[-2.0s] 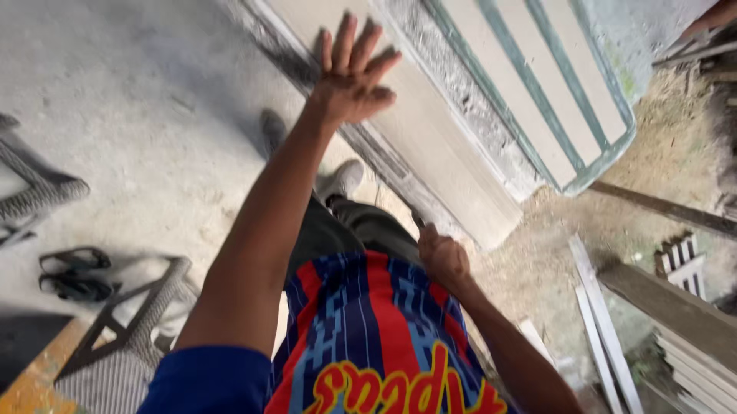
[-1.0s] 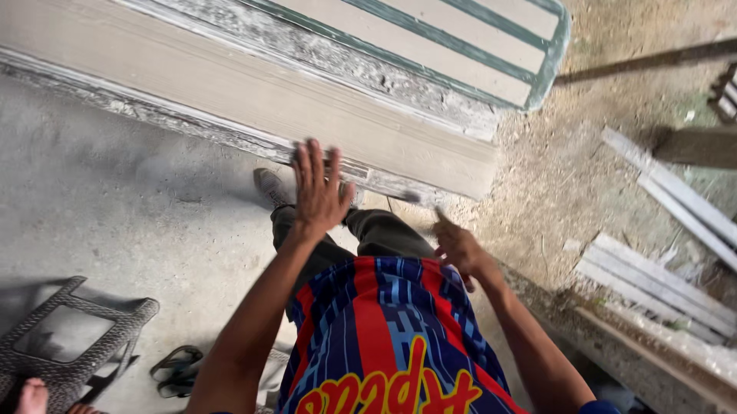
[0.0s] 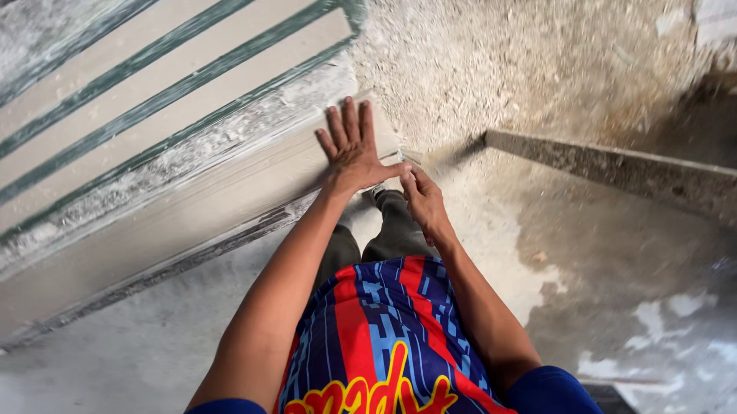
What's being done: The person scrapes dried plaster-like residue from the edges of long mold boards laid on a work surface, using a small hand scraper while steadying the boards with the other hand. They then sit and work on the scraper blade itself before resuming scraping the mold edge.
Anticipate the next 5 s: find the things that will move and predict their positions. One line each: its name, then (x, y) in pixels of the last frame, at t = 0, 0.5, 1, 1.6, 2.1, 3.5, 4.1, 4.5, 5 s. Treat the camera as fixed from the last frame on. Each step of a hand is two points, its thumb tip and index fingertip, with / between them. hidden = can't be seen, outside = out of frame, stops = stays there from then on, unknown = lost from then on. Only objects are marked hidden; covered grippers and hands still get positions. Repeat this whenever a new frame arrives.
small hand scraper with reddish handle: (416, 195) (410, 192) (394, 183) (389, 184) (386, 177) (387, 167) (395, 164) (387, 156) (378, 127)
left hand: (409, 170)/(361, 103) (402, 182)/(357, 119) (396, 165)/(356, 112) (384, 174)/(346, 119) (382, 171)/(346, 121) (368, 178)/(348, 118) (371, 172)/(350, 112) (373, 165)/(352, 107) (369, 161)/(343, 104)
right hand: (404, 169)/(397, 166) (407, 183)/(406, 171) (391, 175)/(392, 167) (384, 173)/(380, 166) (380, 168)/(377, 159) (375, 147)/(375, 145) (367, 120)/(374, 128) (360, 112)/(365, 135) (353, 96)/(357, 118)

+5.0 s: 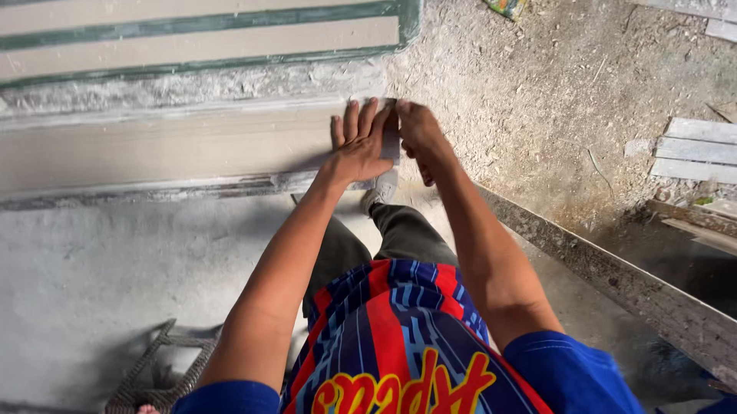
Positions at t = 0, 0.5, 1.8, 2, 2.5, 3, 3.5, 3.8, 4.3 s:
small hand scraper with reddish handle: (409, 138) (388, 78) (410, 78) (402, 84) (387, 75) (374, 79) (363, 76) (377, 33) (395, 38)
left hand: (388, 165)/(384, 104) (301, 144)/(234, 119) (314, 116)/(230, 99) (324, 143)/(242, 105) (318, 135)/(243, 100) (317, 139)/(243, 101) (319, 134)/(243, 100) (318, 139)/(242, 99) (322, 136)/(248, 111)
right hand: (399, 101)/(391, 122) (393, 85)/(399, 79) (412, 88)/(408, 78) (401, 89)/(400, 79) (392, 83)/(390, 74) (383, 84)/(382, 76) (362, 82)/(365, 75) (367, 48)/(360, 41) (408, 43)/(383, 46)

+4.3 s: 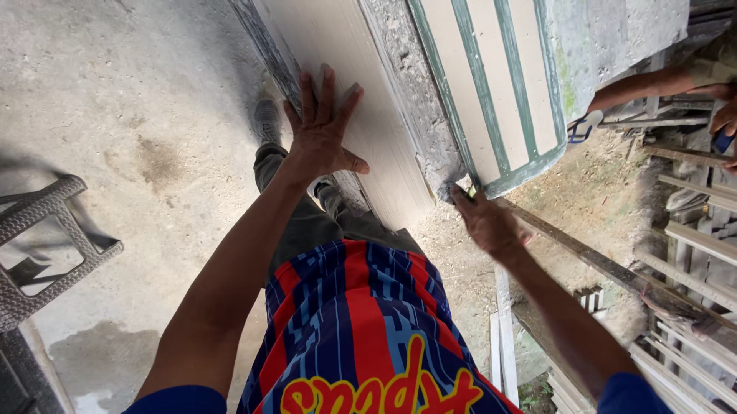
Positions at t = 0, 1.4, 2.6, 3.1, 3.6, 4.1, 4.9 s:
small hand scraper with reddish handle: (459, 197) (450, 184) (461, 211) (449, 172) (428, 232) (447, 244) (430, 223)
left hand: (366, 177)/(358, 92) (368, 176)/(356, 89) (369, 177)/(358, 88) (370, 178)/(360, 89) (359, 182)/(357, 95) (374, 167)/(359, 92) (362, 163)/(326, 99)
right hand: (460, 209)/(450, 188) (449, 209)/(449, 187) (447, 195)/(447, 179) (448, 194)/(453, 185) (428, 205)/(426, 216) (437, 211)/(445, 213) (420, 197)/(422, 208)

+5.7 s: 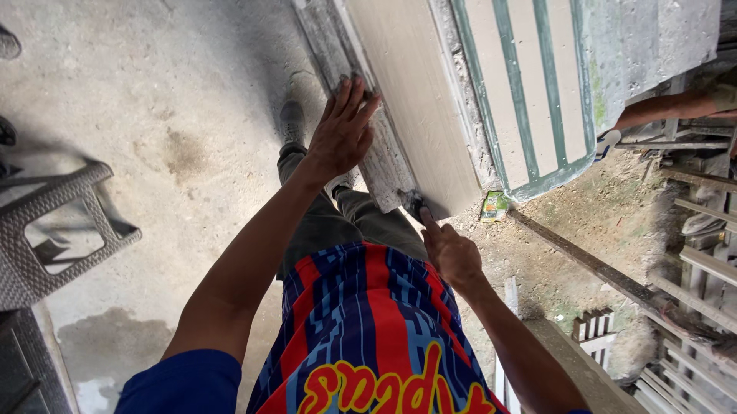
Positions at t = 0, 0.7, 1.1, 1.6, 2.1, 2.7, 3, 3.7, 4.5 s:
small hand scraper with reddish handle: (419, 212) (391, 147) (481, 228) (453, 232) (441, 234) (475, 234) (504, 242) (493, 223) (474, 214)
long beige plaster molding board: (420, 106) (420, 106) (420, 106) (420, 106) (401, 108) (396, 90) stops
left hand: (370, 125)/(375, 92) (364, 120)/(376, 94) (395, 190)/(407, 173) (400, 196)/(407, 179) (395, 159)/(385, 124) (404, 152)/(391, 110) (448, 209)/(460, 164) (422, 135)/(392, 64) (423, 152)/(401, 62)
right hand: (415, 227)/(417, 203) (387, 165)/(389, 139) (465, 236)/(474, 235) (478, 206)/(456, 211) (461, 205)/(448, 215) (472, 219)/(493, 217) (518, 226)/(532, 213) (484, 222)/(495, 207) (475, 230)/(475, 219)

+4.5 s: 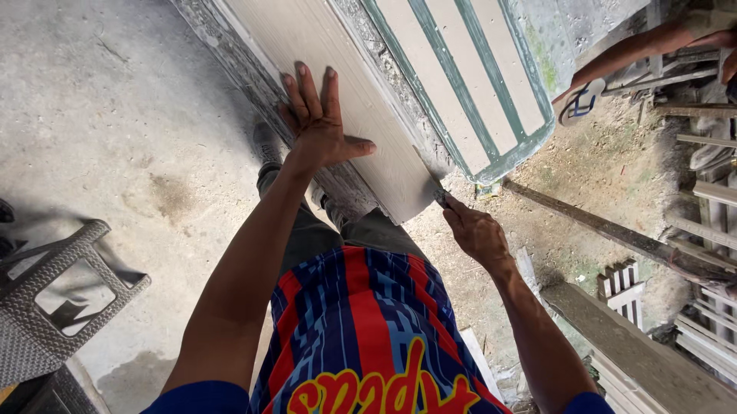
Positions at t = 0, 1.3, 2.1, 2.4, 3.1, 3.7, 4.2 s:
small hand scraper with reddish handle: (443, 199) (432, 150) (437, 141) (396, 70) (404, 87) (412, 87) (375, 37)
right hand: (446, 215)/(446, 203) (434, 160)/(427, 152) (430, 147)/(428, 139) (394, 83)/(393, 81) (400, 95)/(395, 85) (405, 95)/(398, 80) (374, 50)/(369, 39)

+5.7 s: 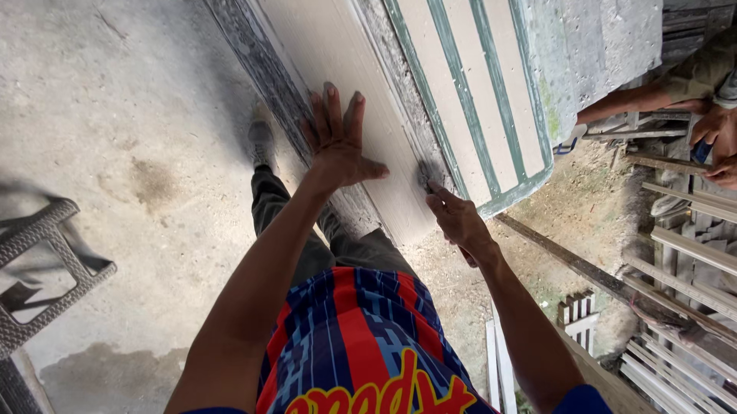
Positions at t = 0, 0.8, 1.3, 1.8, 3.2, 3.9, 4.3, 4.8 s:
small hand scraper with reddish handle: (442, 205) (423, 182) (436, 209) (401, 119) (396, 102) (379, 46) outside (385, 71)
left hand: (387, 176)/(354, 98) (385, 172)/(351, 92) (388, 174)/(353, 95) (385, 174)/(353, 93) (358, 99)/(312, 21) (338, 58)/outside (345, 69)/outside (346, 65)/outside
right hand: (430, 198)/(430, 183) (420, 157)/(414, 175) (429, 193)/(427, 181) (395, 123)/(391, 108) (385, 89)/(380, 73) (352, 13)/(359, 25) outside (366, 48)/(372, 46)

